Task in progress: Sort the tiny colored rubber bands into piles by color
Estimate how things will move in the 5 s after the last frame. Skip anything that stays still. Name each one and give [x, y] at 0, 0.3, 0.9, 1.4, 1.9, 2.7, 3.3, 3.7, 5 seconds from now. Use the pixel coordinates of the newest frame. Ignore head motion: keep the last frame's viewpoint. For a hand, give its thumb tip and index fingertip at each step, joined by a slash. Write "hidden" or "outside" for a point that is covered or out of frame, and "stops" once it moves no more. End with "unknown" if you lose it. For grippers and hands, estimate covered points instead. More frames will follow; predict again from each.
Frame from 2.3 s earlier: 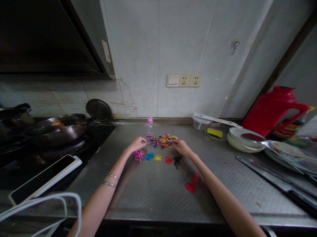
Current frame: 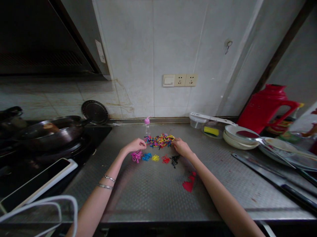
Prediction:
yellow rubber band: hidden hidden [167, 143] [157, 153] hidden hidden hidden hidden hidden
blue rubber band: hidden hidden hidden hidden hidden [152, 143] [157, 147] [148, 152] hidden
left hand: [146, 148]/[146, 149] [146, 146]/[147, 147] [146, 146]/[147, 146] [149, 148]/[150, 146] [151, 146]/[152, 145] [152, 143]/[152, 144] [158, 149]/[159, 149] [147, 153]/[149, 154] [148, 147]/[147, 147]
right hand: [175, 145]/[171, 146] [175, 144]/[171, 143] [168, 145]/[164, 144] [159, 154]/[155, 153] [162, 150]/[157, 148] [165, 147]/[160, 145] [161, 146]/[160, 146] [163, 149]/[161, 149] [171, 137]/[168, 136]

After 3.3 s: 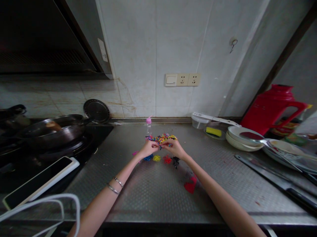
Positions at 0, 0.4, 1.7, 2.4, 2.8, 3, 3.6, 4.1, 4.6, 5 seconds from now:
blue rubber band: [158, 147] [150, 152] hidden hidden hidden hidden hidden hidden hidden hidden
blue rubber band: hidden hidden hidden [148, 145] [147, 145] [148, 148] [146, 153] hidden hidden hidden
pink rubber band: hidden hidden hidden hidden hidden hidden hidden hidden [176, 136] [170, 139]
left hand: [159, 149]/[160, 149] [148, 153]/[150, 154] [150, 147]/[149, 147] [147, 146]/[148, 148] [146, 146]/[146, 147] [148, 148]/[148, 148] [145, 153]/[146, 153] [148, 150]/[147, 150] [146, 145]/[147, 146] [150, 144]/[149, 145]
right hand: [163, 146]/[161, 146] [165, 149]/[163, 149] [172, 138]/[170, 136] [181, 139]/[178, 137] [178, 140]/[176, 138] [178, 141]/[176, 139] [178, 141]/[175, 137] [179, 140]/[175, 140] [179, 138]/[175, 136] [174, 144]/[169, 142]

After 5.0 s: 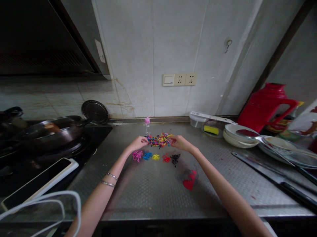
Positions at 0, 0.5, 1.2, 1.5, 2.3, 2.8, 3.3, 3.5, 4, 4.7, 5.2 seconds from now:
pink rubber band: [168, 138] [142, 149] hidden hidden hidden hidden hidden hidden hidden hidden hidden
blue rubber band: hidden hidden hidden [146, 142] [146, 151] [147, 150] hidden hidden hidden hidden hidden
left hand: [149, 143]/[148, 144] [140, 140]/[140, 141] [145, 144]/[145, 144] [146, 144]/[146, 143] [145, 152]/[146, 153] [147, 150]/[145, 152] [144, 145]/[142, 149] [143, 145]/[141, 149] [142, 143]/[141, 147] [142, 143]/[141, 144] [145, 144]/[143, 143]
right hand: [173, 143]/[167, 141] [147, 150]/[142, 152] [166, 141]/[162, 141] [174, 142]/[170, 141] [175, 143]/[171, 142] [172, 144]/[169, 143] [174, 143]/[170, 142] [173, 142]/[169, 139] [162, 143]/[159, 140] [157, 145]/[152, 146] [178, 143]/[175, 142]

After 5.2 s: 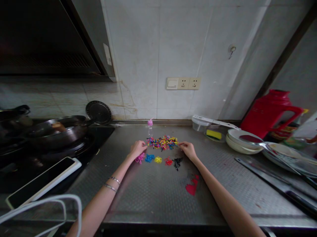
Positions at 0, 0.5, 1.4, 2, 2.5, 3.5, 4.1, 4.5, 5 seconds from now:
yellow rubber band: [148, 145] [149, 145] [158, 156] hidden hidden hidden hidden hidden hidden
yellow rubber band: hidden hidden hidden hidden [176, 144] [162, 148] [158, 148] hidden hidden
left hand: [147, 146]/[146, 145] [149, 146]/[148, 146] [158, 156]/[159, 157] [146, 145]/[147, 145] [142, 144]/[142, 144] [141, 146]/[142, 145] [140, 145]/[142, 144] [148, 143]/[147, 142] [148, 144]/[149, 144]
right hand: [181, 146]/[178, 145] [182, 146]/[179, 146] [181, 147]/[178, 146] [178, 146]/[178, 145] [177, 146]/[178, 146] [162, 149]/[162, 149] [160, 148]/[158, 148] [166, 146]/[165, 146] [170, 144]/[169, 144]

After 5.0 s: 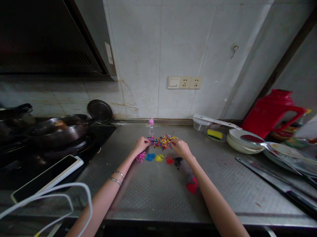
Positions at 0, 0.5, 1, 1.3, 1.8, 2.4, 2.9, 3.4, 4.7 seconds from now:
red rubber band: [150, 142] [167, 157] hidden hidden hidden hidden hidden hidden hidden
black rubber band: hidden hidden hidden hidden hidden hidden hidden [147, 138] [178, 161]
left hand: [149, 143]/[150, 143] [168, 157]/[168, 157] [163, 147]/[163, 148] [147, 139]/[148, 141] [140, 139]/[141, 142] [139, 141]/[141, 144] [139, 141]/[141, 143] [146, 138]/[147, 137] [177, 161]/[178, 161]
right hand: [171, 143]/[169, 143] [173, 146]/[171, 145] [170, 148]/[169, 147] [170, 147]/[169, 147] [154, 148]/[153, 149] [161, 144]/[159, 145] [174, 142]/[173, 143] stops

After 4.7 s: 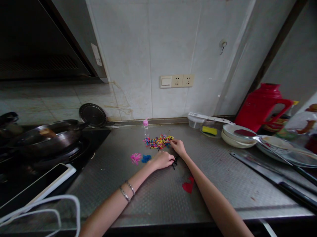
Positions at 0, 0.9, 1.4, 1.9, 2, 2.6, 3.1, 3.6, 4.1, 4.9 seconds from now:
black rubber band: hidden hidden [170, 141] [175, 154] [175, 156] hidden hidden hidden hidden hidden
black rubber band: hidden hidden hidden hidden hidden [152, 145] [175, 159] hidden hidden hidden
left hand: [173, 161]/[174, 161] [147, 144]/[149, 145] [148, 147]/[149, 148] [150, 149]/[151, 148] [150, 149]/[151, 149] [152, 146]/[152, 147] [173, 160]/[175, 161] [150, 150]/[151, 152] [129, 148]/[130, 149] [128, 148]/[130, 150]
right hand: [171, 142]/[169, 144] [171, 147]/[167, 143] [172, 144]/[168, 141] [178, 156]/[173, 154] [179, 157]/[174, 156] [184, 156]/[180, 154] [184, 156]/[180, 155] [183, 156]/[180, 156] [183, 157]/[180, 156] [160, 151]/[158, 150]

